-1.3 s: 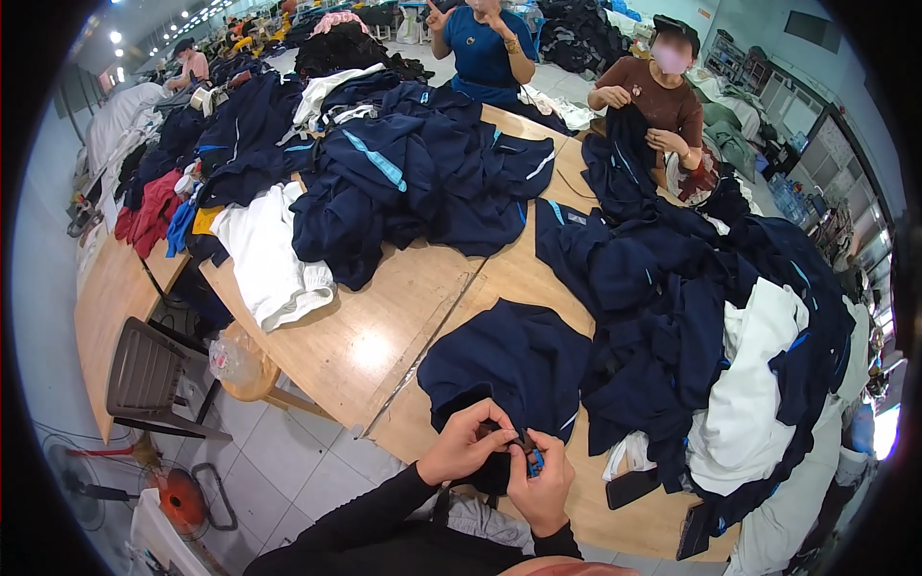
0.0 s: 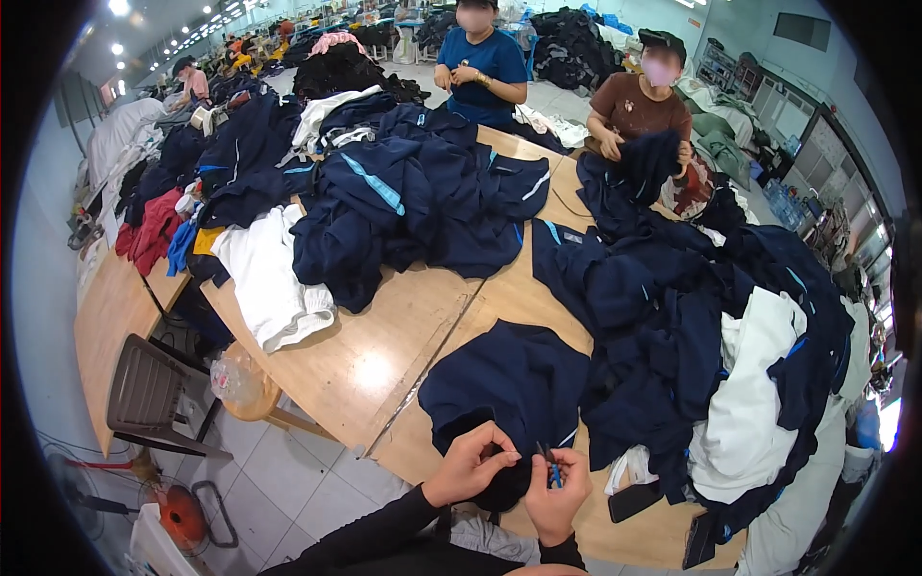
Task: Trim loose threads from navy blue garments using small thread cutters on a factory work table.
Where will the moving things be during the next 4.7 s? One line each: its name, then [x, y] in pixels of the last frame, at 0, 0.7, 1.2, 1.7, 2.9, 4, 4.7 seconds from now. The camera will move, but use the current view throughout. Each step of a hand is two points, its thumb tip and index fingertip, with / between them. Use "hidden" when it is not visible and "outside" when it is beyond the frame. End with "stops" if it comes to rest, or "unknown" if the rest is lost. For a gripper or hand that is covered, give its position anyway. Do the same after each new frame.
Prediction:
blue-handled thread snips: [552, 469] [568, 464] [555, 460] [547, 484] [494, 414] [454, 407] [454, 402]
black smartphone: [635, 500] [635, 500] [635, 500] [635, 500] [635, 494] [629, 501] [612, 451]
left hand: [514, 454]/[509, 452] [400, 390]/[401, 374] [537, 469]/[544, 433] [536, 489]/[538, 477] [491, 426]/[501, 405] [463, 396]/[473, 391] [458, 390]/[467, 382]
right hand: [536, 454]/[551, 452] [558, 448]/[565, 445] [568, 447]/[558, 436] [559, 460]/[535, 445] [605, 490]/[653, 499] [612, 517]/[632, 499] [612, 478]/[630, 436]

